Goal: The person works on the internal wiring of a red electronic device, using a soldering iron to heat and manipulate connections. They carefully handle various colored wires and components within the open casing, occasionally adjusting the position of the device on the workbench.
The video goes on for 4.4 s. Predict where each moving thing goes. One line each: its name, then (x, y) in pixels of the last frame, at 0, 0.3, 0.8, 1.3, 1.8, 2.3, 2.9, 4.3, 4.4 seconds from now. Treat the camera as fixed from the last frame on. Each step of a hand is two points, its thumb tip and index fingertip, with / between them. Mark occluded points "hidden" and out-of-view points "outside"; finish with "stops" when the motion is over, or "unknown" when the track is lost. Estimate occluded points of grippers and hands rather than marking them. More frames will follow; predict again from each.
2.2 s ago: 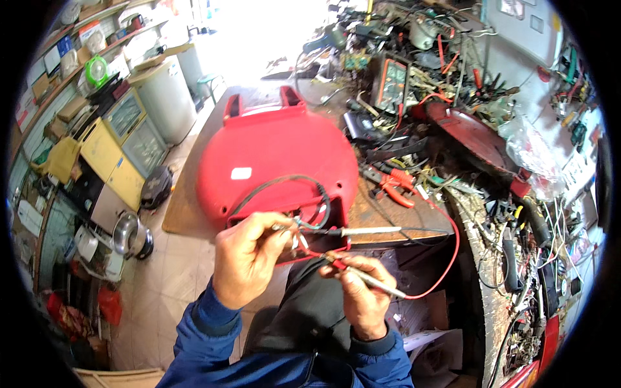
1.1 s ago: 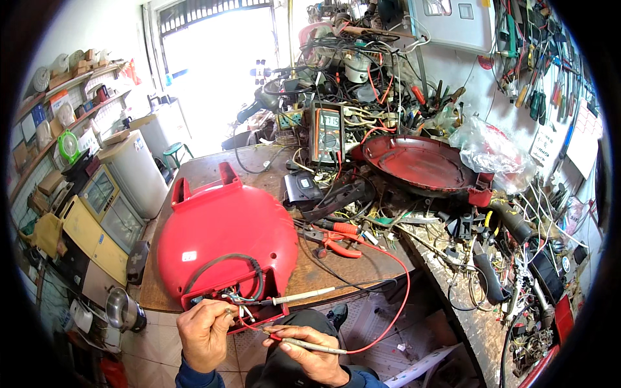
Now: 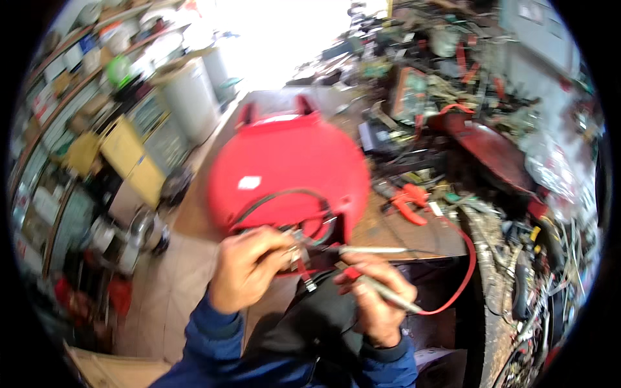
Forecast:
red multimeter probe with grey handle: (383, 290) (351, 275) (349, 278) (340, 283) (340, 283) (350, 282) (344, 281) stops
dark wire with brass terminal: (292, 250) (290, 252) (292, 262) (281, 267) (287, 267) (294, 267) (295, 267) (285, 270) (285, 269)
left hand: (287, 255)/(286, 247) (286, 257)/(285, 248) (285, 263)/(285, 256) (283, 269)/(279, 262) unknown
right hand: (350, 287)/(351, 267) (322, 277)/(313, 256) (312, 283)/(300, 262) (305, 285)/(294, 263) (306, 284)/(294, 265) (313, 286)/(306, 267) (315, 285)/(310, 266) (309, 287)/(298, 266) (308, 287)/(297, 266)

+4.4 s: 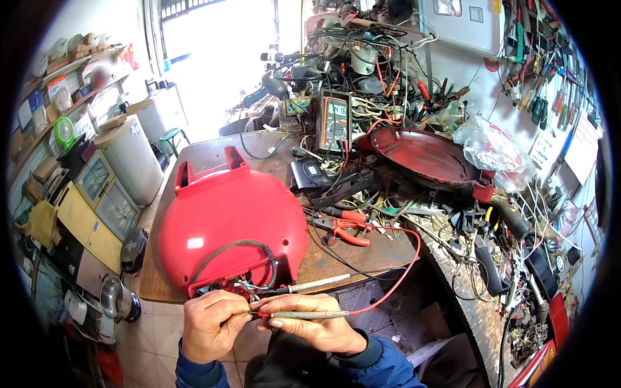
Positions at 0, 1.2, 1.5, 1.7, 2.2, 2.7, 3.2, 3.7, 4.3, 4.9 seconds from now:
red multimeter probe with grey handle: (305, 314) (341, 294) (399, 219) (396, 212) (396, 220) (384, 239) (367, 262) stops
dark wire with brass terminal: (251, 311) (253, 301) (248, 293) (239, 290) (237, 291) (236, 294) (230, 294) (229, 296) (236, 296) (224, 300)
left hand: (251, 313)/(246, 308) (251, 305)/(248, 299) (243, 299)/(243, 296) (234, 294)/(237, 292) (232, 295)/(235, 292) stops
right hand: (276, 324)/(261, 306) (310, 302)/(299, 291) (384, 218)/(370, 237) (384, 211)/(394, 231) (398, 199)/(412, 211) (316, 270)/(336, 276) unknown

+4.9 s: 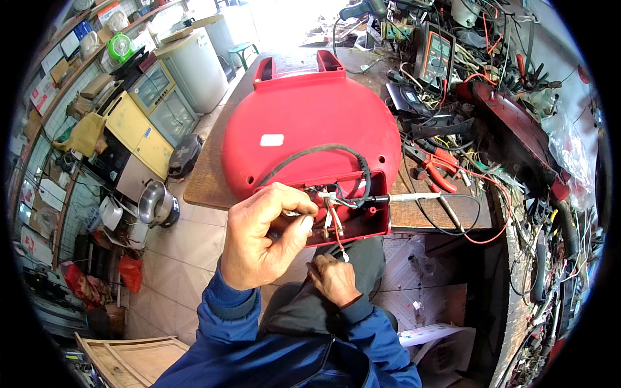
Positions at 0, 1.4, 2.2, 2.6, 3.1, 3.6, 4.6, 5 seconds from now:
red wire with spade terminal: (341, 244) (343, 249) (343, 223) (340, 229) (335, 228) (340, 226) stops
left hand: (307, 215)/(310, 208) (332, 247)/(334, 237) (328, 229)/(332, 218) (325, 229)/(328, 222) (322, 227)/(323, 221) (326, 228)/(328, 218) stops
right hand: (308, 267)/(319, 267) (321, 268)/(330, 269) (314, 269)/(324, 270) stops

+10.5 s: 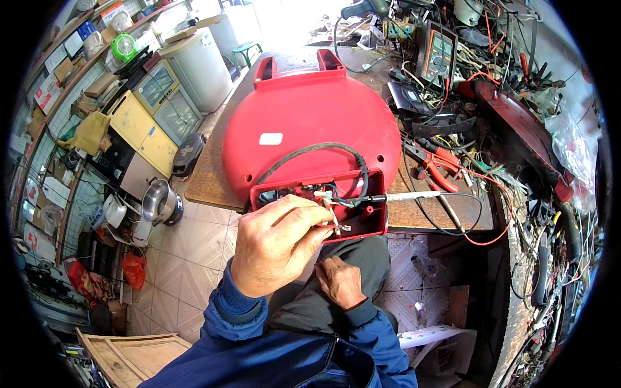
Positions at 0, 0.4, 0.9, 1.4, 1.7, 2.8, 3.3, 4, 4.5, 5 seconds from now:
black multimeter probe with grey handle: (404, 196) (404, 196) (404, 196) (404, 196) (404, 196) (404, 196) (404, 196) (404, 196) (404, 192) (445, 189)
red wire with spade terminal: (337, 226) (338, 228) (337, 228) (337, 231) (338, 236) (336, 240) stops
dark wire with brass terminal: hidden hidden hidden hidden hidden (321, 228) (308, 215) (315, 225) hidden hidden
left hand: (327, 228)/(326, 216) (327, 229)/(325, 214) (327, 230)/(326, 213) (329, 232)/(326, 209) (328, 235)/(327, 203) (324, 229)/(326, 218) (313, 217)/(311, 207) (325, 240)/(324, 214) (351, 205)/(353, 187) (348, 196)/(347, 190)
right hand: (317, 269)/(326, 270) (317, 269)/(326, 270) (317, 269)/(326, 270) (317, 269)/(326, 269) (317, 269)/(326, 269) (317, 269)/(326, 270) (317, 269)/(326, 269) (335, 267)/(341, 269) (420, 190)/(405, 190) (462, 186)/(445, 188)

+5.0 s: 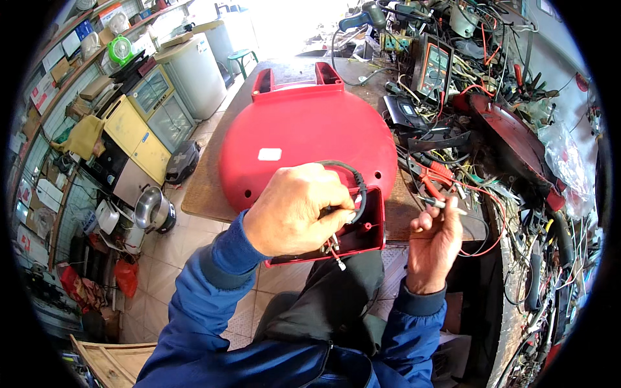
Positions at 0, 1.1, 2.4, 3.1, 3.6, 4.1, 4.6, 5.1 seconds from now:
black multimeter probe with grey handle: (440, 204) (401, 248) (394, 243) (393, 242) (396, 240) (399, 230) (399, 226) (388, 226)
left hand: (347, 211)/(346, 206) (335, 249)/(338, 237) (328, 241)/(333, 233) (330, 240)/(334, 232) (330, 244)/(338, 228) (317, 235)/(343, 215) (334, 245)/(347, 221) (327, 225)/(333, 214)
right hand: (456, 200)/(439, 202) (410, 236)/(395, 231) (397, 232)/(386, 228) (393, 232)/(384, 227) (393, 225)/(382, 223) (392, 210)/(385, 215) (391, 208)/(384, 212) (379, 211)/(367, 200)

